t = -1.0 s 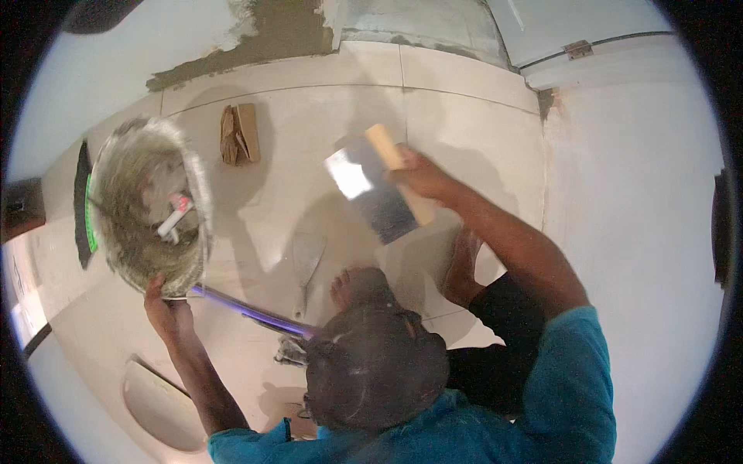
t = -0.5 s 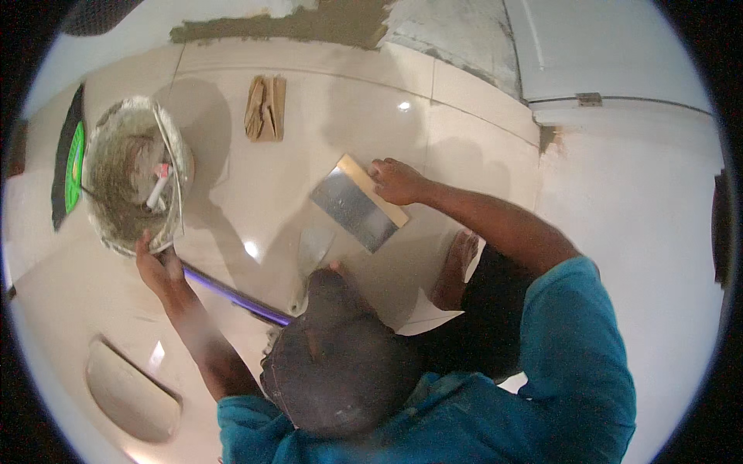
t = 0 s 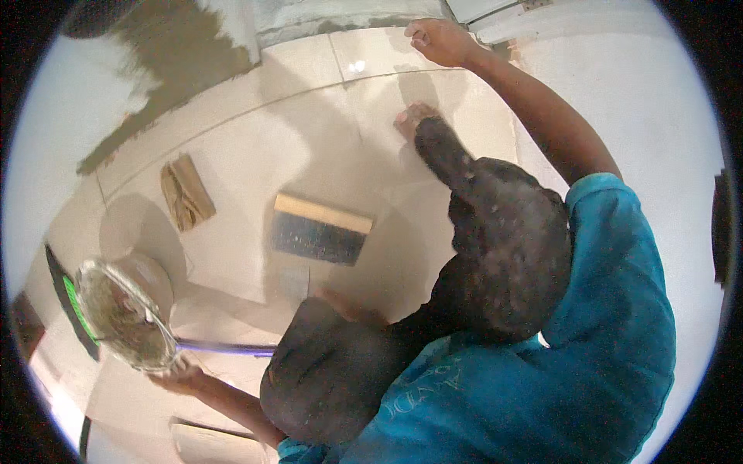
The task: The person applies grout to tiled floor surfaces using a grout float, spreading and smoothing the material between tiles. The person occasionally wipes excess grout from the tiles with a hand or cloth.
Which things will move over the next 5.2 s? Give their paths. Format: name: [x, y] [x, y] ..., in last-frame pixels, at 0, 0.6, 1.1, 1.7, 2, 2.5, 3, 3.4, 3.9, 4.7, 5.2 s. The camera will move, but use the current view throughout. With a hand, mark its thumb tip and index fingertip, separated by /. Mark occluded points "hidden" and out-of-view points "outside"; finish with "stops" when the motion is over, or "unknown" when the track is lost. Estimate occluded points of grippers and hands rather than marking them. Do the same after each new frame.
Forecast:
wide scraper with wooden grip: [319, 230] [319, 230] [319, 230] [319, 230] [319, 230] [319, 230] [319, 230] [319, 230] [186, 307] [103, 381] [141, 416]
narrow gray putty knife: [294, 285] [294, 285] [294, 285] [294, 285] [294, 285] [294, 285] [294, 285] [294, 285] [205, 366] [135, 379] [115, 373]
left hand: [152, 369]/[151, 370] [346, 77]/[341, 36] [346, 52]/[336, 25] [345, 52]/[334, 30] [343, 45]/[335, 21] [307, 135]/[307, 116] [274, 366]/[254, 361] [295, 322]/[276, 330] [228, 368]/[211, 352] [147, 374]/[149, 365] [162, 372]/[163, 364]
right hand: [414, 45]/[409, 36] [379, 43]/[363, 23] [370, 51]/[351, 36] [370, 51]/[349, 37] [368, 48]/[349, 35] [361, 24]/[339, 30] [328, 111]/[326, 114] [313, 193]/[304, 163] [188, 224]/[151, 217] [129, 364]/[119, 364] [134, 384]/[124, 395]

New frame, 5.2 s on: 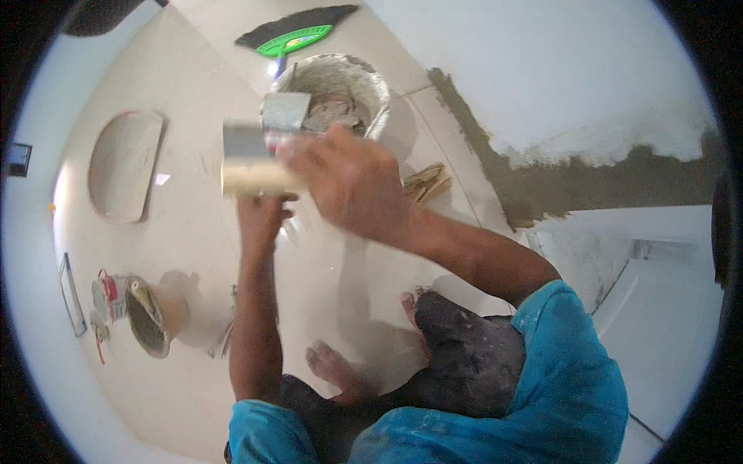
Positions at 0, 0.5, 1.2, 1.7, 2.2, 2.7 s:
wide scraper with wooden grip: [262, 159] [287, 109] [266, 171] [305, 150] [293, 169] [367, 79]
narrow gray putty knife: [283, 116] [292, 161] [290, 132] [301, 161] [296, 118] [273, 156]
left hand: [279, 177]/[278, 174] [299, 180]/[294, 172] [302, 185]/[305, 179] [309, 166]/[315, 146] [304, 158]/[305, 137] [274, 157]/[283, 153]
right hand: [309, 168]/[296, 147] [315, 137]/[311, 116] [308, 195]/[295, 180] [331, 140]/[329, 117] [303, 154]/[308, 124] [387, 78]/[409, 62]

